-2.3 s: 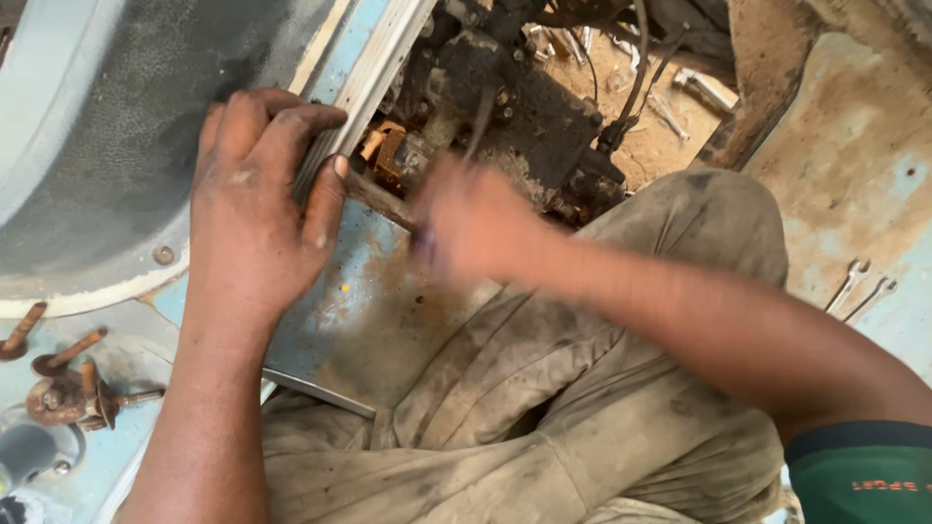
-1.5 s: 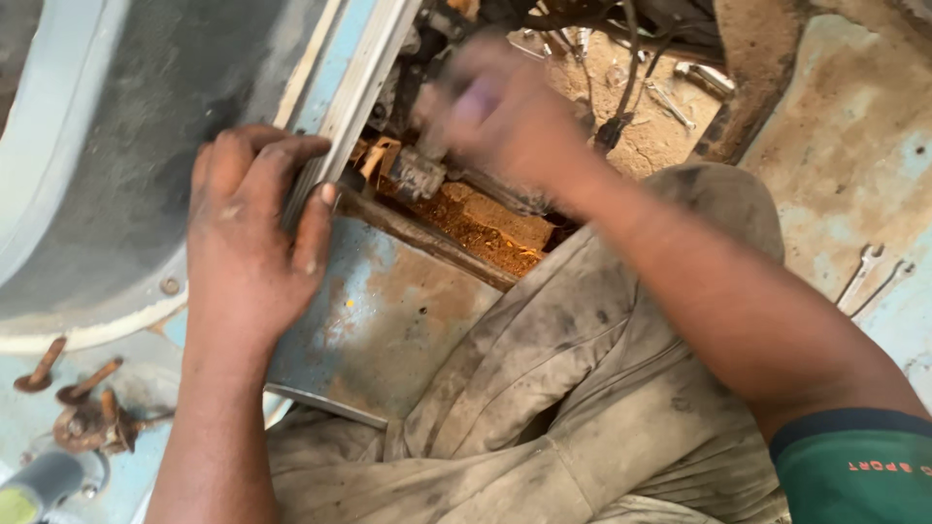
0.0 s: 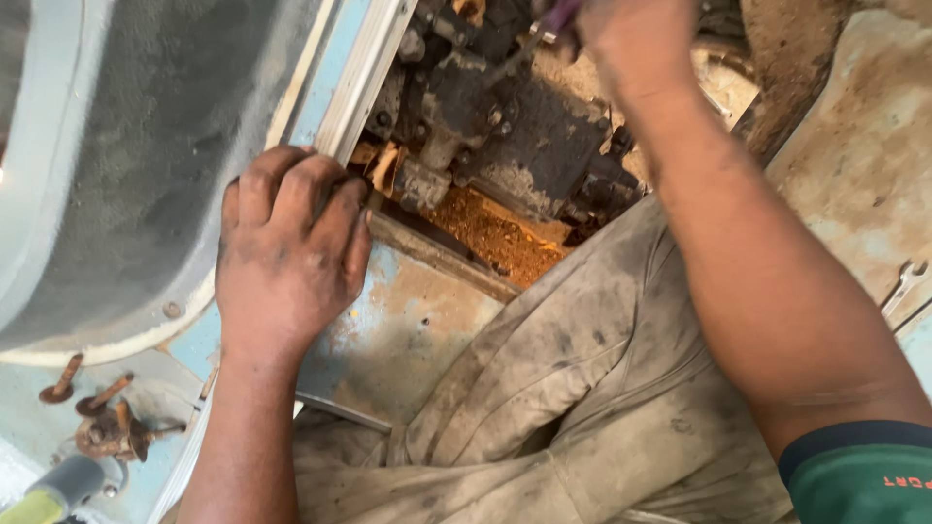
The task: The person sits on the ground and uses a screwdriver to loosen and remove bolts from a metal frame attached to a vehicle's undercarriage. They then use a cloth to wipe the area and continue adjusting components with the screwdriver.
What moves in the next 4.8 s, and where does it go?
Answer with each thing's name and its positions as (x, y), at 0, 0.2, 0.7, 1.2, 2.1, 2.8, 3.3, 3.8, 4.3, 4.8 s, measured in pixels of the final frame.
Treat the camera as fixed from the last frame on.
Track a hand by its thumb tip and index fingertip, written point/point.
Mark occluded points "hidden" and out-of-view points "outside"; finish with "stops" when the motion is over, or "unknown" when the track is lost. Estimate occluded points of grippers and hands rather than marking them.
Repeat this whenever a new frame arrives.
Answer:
purple-handled screwdriver: (542, 29) (537, 34) (513, 58) (500, 30) hidden (482, 40) (480, 73) (477, 107) (435, 206) (429, 224)
left hand: (361, 205)/(355, 174) (360, 203)/(353, 178) (359, 198)/(348, 176) (355, 199)/(346, 176) (358, 198)/(348, 173) (356, 196)/(348, 173) (357, 200)/(345, 173) (356, 213)/(345, 184) stops
right hand: outside outside outside/(517, 7) (459, 31)/(460, 35) (475, 17)/(471, 21) (474, 44)/(474, 45) (533, 51)/(544, 51) (432, 123)/(458, 114) (420, 242)/(412, 210) (412, 240)/(417, 213)

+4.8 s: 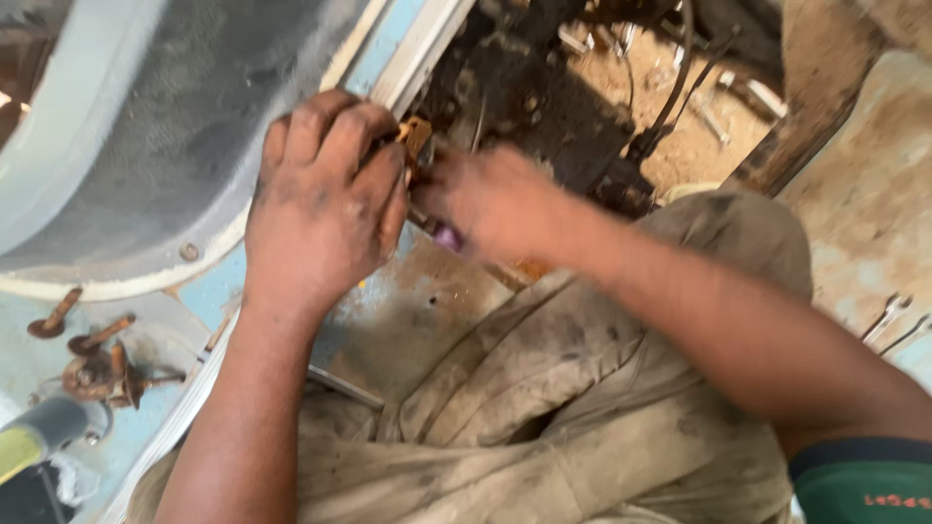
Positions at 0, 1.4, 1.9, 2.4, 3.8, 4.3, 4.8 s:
purple-handled screwdriver: (456, 211) (632, 5) (629, 51) (556, 181) (377, 108) (390, 121) (405, 133)
striped cloth rag: hidden hidden hidden (784, 373) (493, 145) (464, 172) (474, 160)
left hand: (397, 181)/(389, 157) (402, 177)/(394, 151) (415, 169)/(420, 109) (532, 229)/(534, 217) (378, 151)/(379, 170) (389, 161)/(385, 174) (404, 164)/(393, 176)
right hand: (437, 225)/(445, 199) (582, 2)/outside (710, 13)/outside (824, 292)/(838, 253) (493, 67)/(489, 34) (426, 57)/(419, 55) (435, 70)/(442, 63)

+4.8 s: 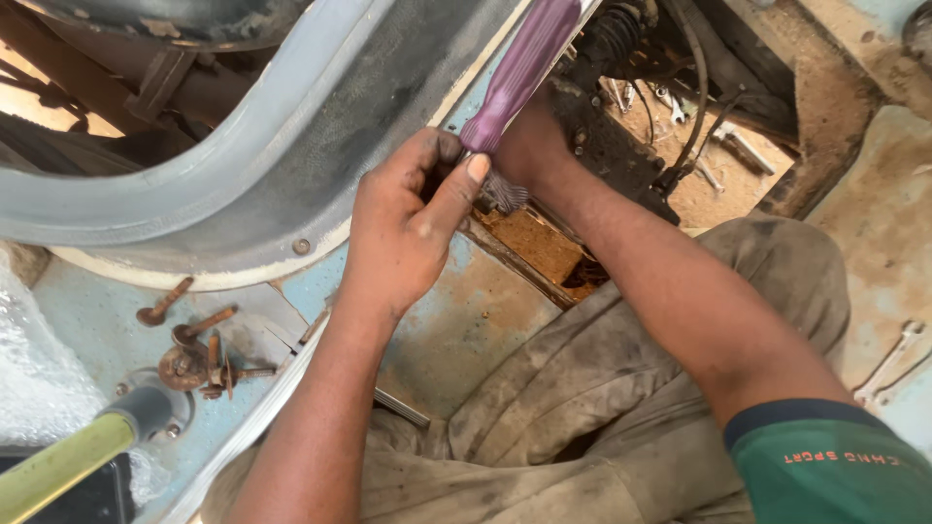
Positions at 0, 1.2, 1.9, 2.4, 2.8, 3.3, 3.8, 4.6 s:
purple-handled screwdriver: (484, 131) (484, 126) (466, 121) (474, 133) (479, 136) (479, 149) (469, 158) (433, 153)
striped cloth rag: (504, 191) hidden (565, 47) (585, 155) (621, 109) (597, 148) (588, 186) (606, 195)
left hand: (483, 153)/(467, 168) (483, 156)/(466, 168) (472, 151)/(460, 161) (473, 160)/(458, 172) (476, 167)/(458, 180) (476, 179)/(453, 187) (469, 189)/(443, 199) (443, 173)/(428, 190)
right hand: (473, 116)/(479, 112) (472, 116)/(479, 122) (571, 72)/(550, 48) (579, 152)/(599, 92) (625, 134)/(639, 94) (600, 143)/(614, 135) (589, 179)/(594, 170) (552, 189)/(552, 186)

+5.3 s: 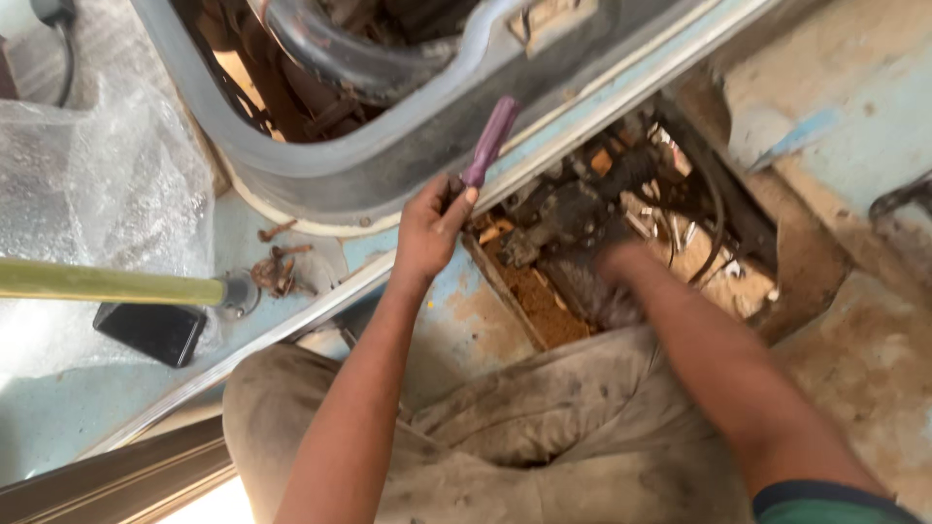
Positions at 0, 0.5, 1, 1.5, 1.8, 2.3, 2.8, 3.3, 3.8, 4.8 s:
purple-handled screwdriver: (473, 175) (467, 172) (467, 173) (470, 170) (467, 166) (465, 172) (469, 177) (457, 175) (439, 177) (491, 288)
striped cloth rag: (612, 288) (544, 289) (546, 307) (526, 273) (550, 304) (537, 268) (534, 226) (597, 185) (513, 258) (517, 338)
left hand: (472, 189)/(461, 200) (467, 196)/(458, 209) (464, 189)/(458, 198) (469, 188)/(461, 199) (468, 182)/(459, 196) (464, 186)/(458, 198) (464, 193)/(460, 200) (457, 189)/(457, 200) (435, 195)/(440, 210) (507, 307)/(511, 320)
right hand: (597, 265)/(606, 257) (562, 273)/(569, 270) (564, 290)/(578, 296) (544, 270)/(543, 262) (546, 287)/(544, 282) (547, 263)/(552, 259) (561, 235)/(555, 223) (626, 225)/(622, 213) (541, 262)/(531, 237) (513, 242)/(497, 218)

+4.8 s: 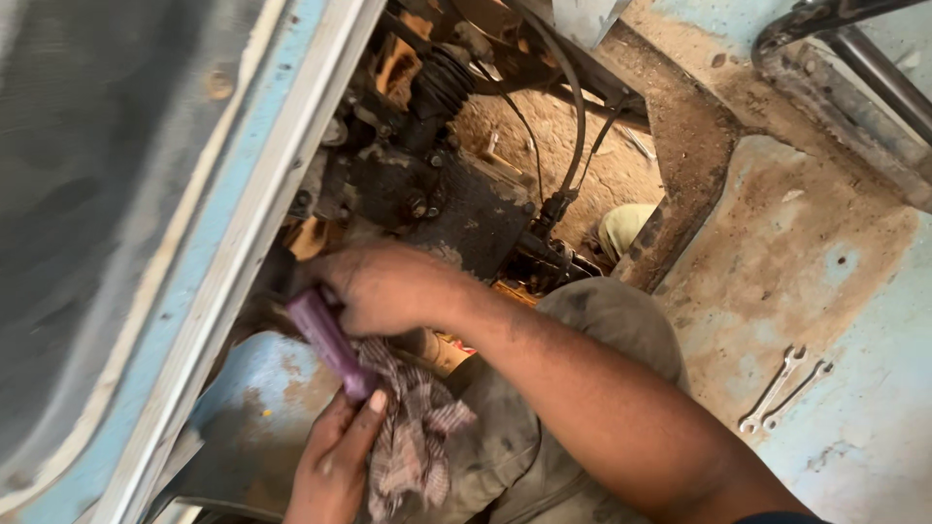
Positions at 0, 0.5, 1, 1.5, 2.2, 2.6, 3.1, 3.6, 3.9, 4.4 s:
purple-handled screwdriver: (349, 376) (347, 404) (340, 405) (327, 388) (486, 105) (484, 128) (436, 90) (443, 100) (485, 91) (463, 99)
striped cloth rag: (411, 425) (403, 441) (384, 446) (379, 443) (392, 430) (391, 426) (390, 425) (391, 423) (391, 427) (395, 430)
small yellow leaf: hidden hidden (435, 162) (435, 162) (435, 162) (435, 162) (413, 126) (422, 141) hidden hidden
left hand: (379, 399)/(394, 392) (375, 411)/(373, 382) (371, 412)/(360, 400) (357, 400)/(366, 401) (397, 390)/(390, 388) stops
right hand: (338, 328)/(298, 299) (337, 354)/(290, 313) (337, 355)/(290, 311) (329, 358)/(289, 330) (503, 75)/(510, 58) (488, 96)/(494, 73) (450, 88)/(468, 72) (465, 104)/(471, 80) (492, 91)/(486, 71) (475, 97)/(485, 46)

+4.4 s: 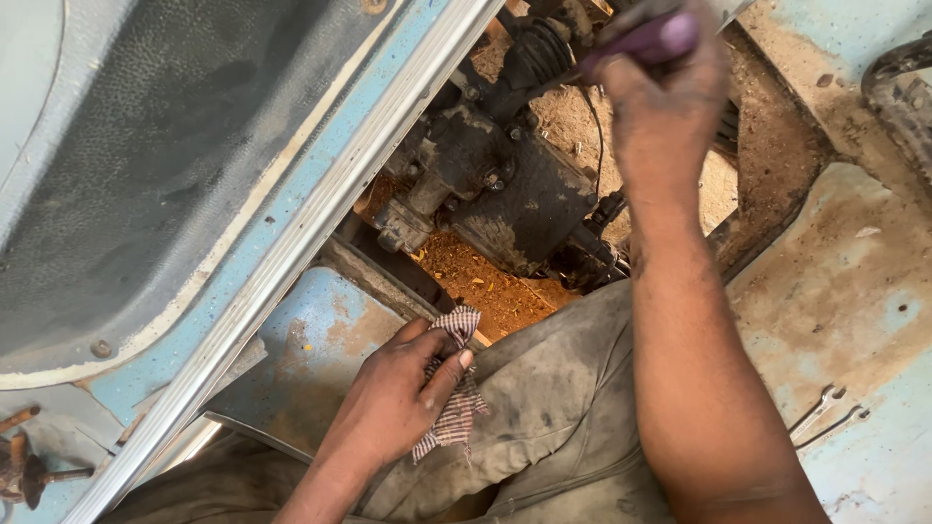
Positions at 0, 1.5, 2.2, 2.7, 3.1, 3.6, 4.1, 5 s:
purple-handled screwdriver: (600, 61) (583, 54) (570, 55) (581, 48) (564, 49) (563, 54) (562, 60) (501, 109)
right hand: (612, 62)/(644, 6) (587, 44)/outside (565, 56)/(586, 22) (565, 49)/(583, 17) (561, 61)/(574, 30) (558, 62)/(573, 37) (567, 61)/(580, 36) (530, 69)/(545, 45)

